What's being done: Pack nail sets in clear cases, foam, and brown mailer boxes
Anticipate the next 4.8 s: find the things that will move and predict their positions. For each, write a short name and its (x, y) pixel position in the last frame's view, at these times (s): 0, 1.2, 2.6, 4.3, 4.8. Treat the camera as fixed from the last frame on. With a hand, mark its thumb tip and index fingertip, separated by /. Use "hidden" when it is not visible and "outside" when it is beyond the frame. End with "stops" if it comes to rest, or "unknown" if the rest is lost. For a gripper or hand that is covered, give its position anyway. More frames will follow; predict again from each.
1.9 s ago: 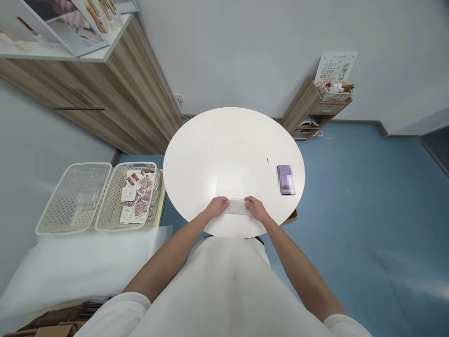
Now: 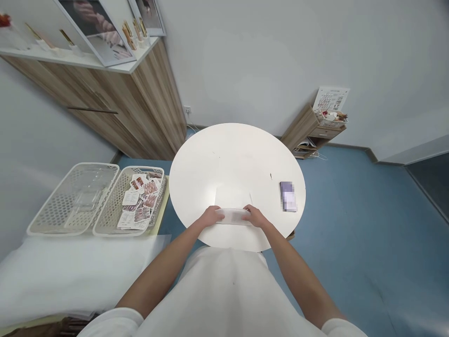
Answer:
white foam-wrapped nail case: (234, 216) (236, 224) (221, 225) (230, 220) (231, 216)
left hand: (223, 216)/(222, 216) (230, 238)/(235, 220) (220, 224)/(212, 221) (227, 225)/(227, 223) (225, 227)/(225, 211)
right hand: (243, 218)/(243, 213) (247, 224)/(249, 222) (229, 233)/(228, 218) (234, 229)/(233, 228) (234, 222)/(239, 210)

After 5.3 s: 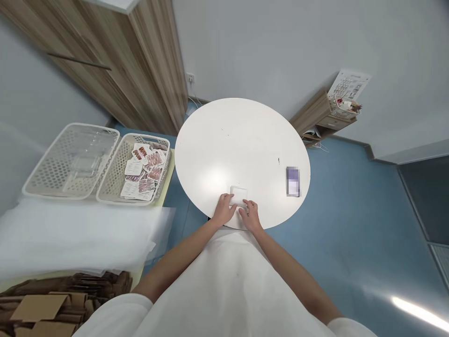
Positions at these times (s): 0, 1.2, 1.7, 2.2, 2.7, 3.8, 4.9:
white foam-wrapped nail case: (239, 197) (210, 184) (188, 164) stops
left hand: (235, 205)/(234, 195) (206, 190)/(202, 184) (183, 171)/(181, 164) (184, 171)/(181, 162) (197, 226)/(193, 219) outside outside
right hand: (242, 210)/(244, 200) (220, 189)/(217, 183) (193, 171)/(194, 165) (193, 171)/(193, 164) (218, 213)/(214, 204) outside outside

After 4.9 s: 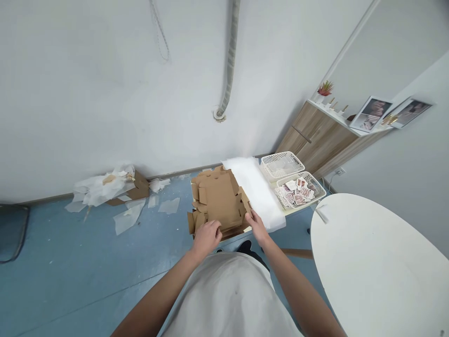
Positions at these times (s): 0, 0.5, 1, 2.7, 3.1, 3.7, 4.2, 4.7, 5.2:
brown cardboard mailer box: (220, 204) (226, 209) (246, 217) (348, 281) (359, 282) (349, 283) (346, 278) (340, 278) (335, 274)
left hand: (218, 231)/(222, 231) (227, 241)/(233, 240) (235, 235)/(224, 216) (342, 258)/(336, 256) (343, 257)/(339, 249) (340, 278)/(354, 282) (347, 277)/(367, 270) (333, 277)/(356, 272) (315, 254)/(322, 247)
right hand: (246, 216)/(243, 208) (260, 217)/(257, 213) (281, 230)/(279, 221) unknown

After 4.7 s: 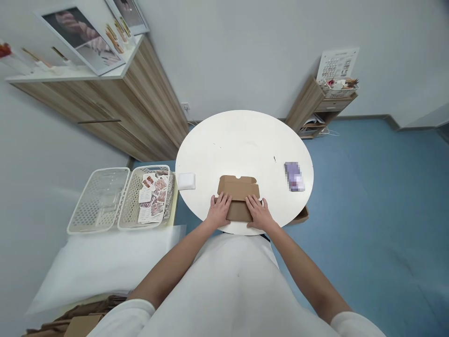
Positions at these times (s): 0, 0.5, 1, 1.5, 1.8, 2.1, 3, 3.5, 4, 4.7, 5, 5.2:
brown cardboard mailer box: (239, 199) (234, 204) (235, 206) (233, 207) (233, 207) (232, 207) (234, 204) (235, 204) (235, 205) (251, 182) stops
left hand: (229, 221)/(232, 197) (211, 222)/(210, 209) (219, 220)/(216, 210) (215, 219)/(215, 216) (216, 220)/(215, 211) (221, 235)/(216, 203) (228, 233)/(221, 202) (230, 233)/(218, 204) (223, 219)/(220, 212) (239, 196)/(234, 192) (231, 199)/(227, 196) (205, 197)/(199, 195)
right hand: (247, 224)/(246, 198) (247, 232)/(245, 201) (247, 232)/(242, 202) (242, 238)/(239, 205) (242, 237)/(239, 205) (242, 236)/(238, 204) (250, 216)/(252, 209) (250, 218)/(255, 209) (254, 218)/(255, 210) (265, 199)/(267, 192) (261, 204)/(268, 192) (236, 206)/(235, 196)

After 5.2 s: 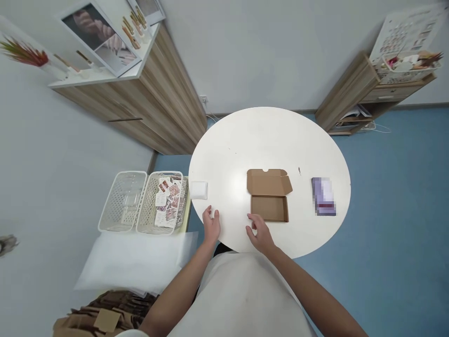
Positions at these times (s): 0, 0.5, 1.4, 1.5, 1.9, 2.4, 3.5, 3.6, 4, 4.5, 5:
white foam-wrapped nail case: (199, 190) (200, 190) (264, 204) (269, 205) (266, 208) (264, 219) (264, 219) (264, 219) hidden hidden hidden
brown cardboard mailer box: (269, 197) (269, 197) (269, 197) (269, 197) (269, 197) (266, 200) (272, 224) (273, 225) (270, 225) stops
left hand: (216, 212)/(211, 206) (198, 196)/(194, 189) (262, 215)/(260, 202) (269, 219)/(266, 204) (270, 225)/(264, 211) (245, 190)/(242, 189) (246, 219)/(252, 212) (249, 222)/(253, 213) (265, 240)/(259, 227) unknown
right hand: (249, 228)/(248, 215) (200, 201)/(207, 190) (272, 217)/(273, 206) (276, 217)/(276, 206) (270, 224)/(268, 214) (297, 191)/(288, 190) (310, 232)/(294, 217) (309, 237)/(295, 220) (285, 244)/(285, 226) (281, 251)/(284, 225) (295, 226)/(289, 213)

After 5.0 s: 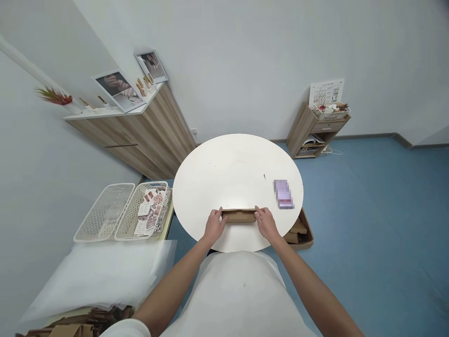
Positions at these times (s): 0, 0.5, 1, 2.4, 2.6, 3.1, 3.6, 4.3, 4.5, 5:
brown cardboard mailer box: (239, 216) (238, 216) (235, 219) (235, 231) (235, 231) (302, 245) (324, 237) hidden hidden hidden
left hand: (226, 216)/(224, 208) (225, 218)/(223, 210) (222, 223)/(222, 213) (220, 234)/(218, 225) (222, 232)/(221, 222) (293, 249)/(289, 231) unknown
right hand: (256, 212)/(254, 206) (255, 214)/(253, 207) (252, 220)/(252, 212) (245, 241)/(251, 234) (248, 240)/(254, 230) (317, 254)/(324, 247) (335, 248)/(346, 244) (299, 240)/(298, 227) (289, 229)/(289, 216) (277, 213)/(280, 202)

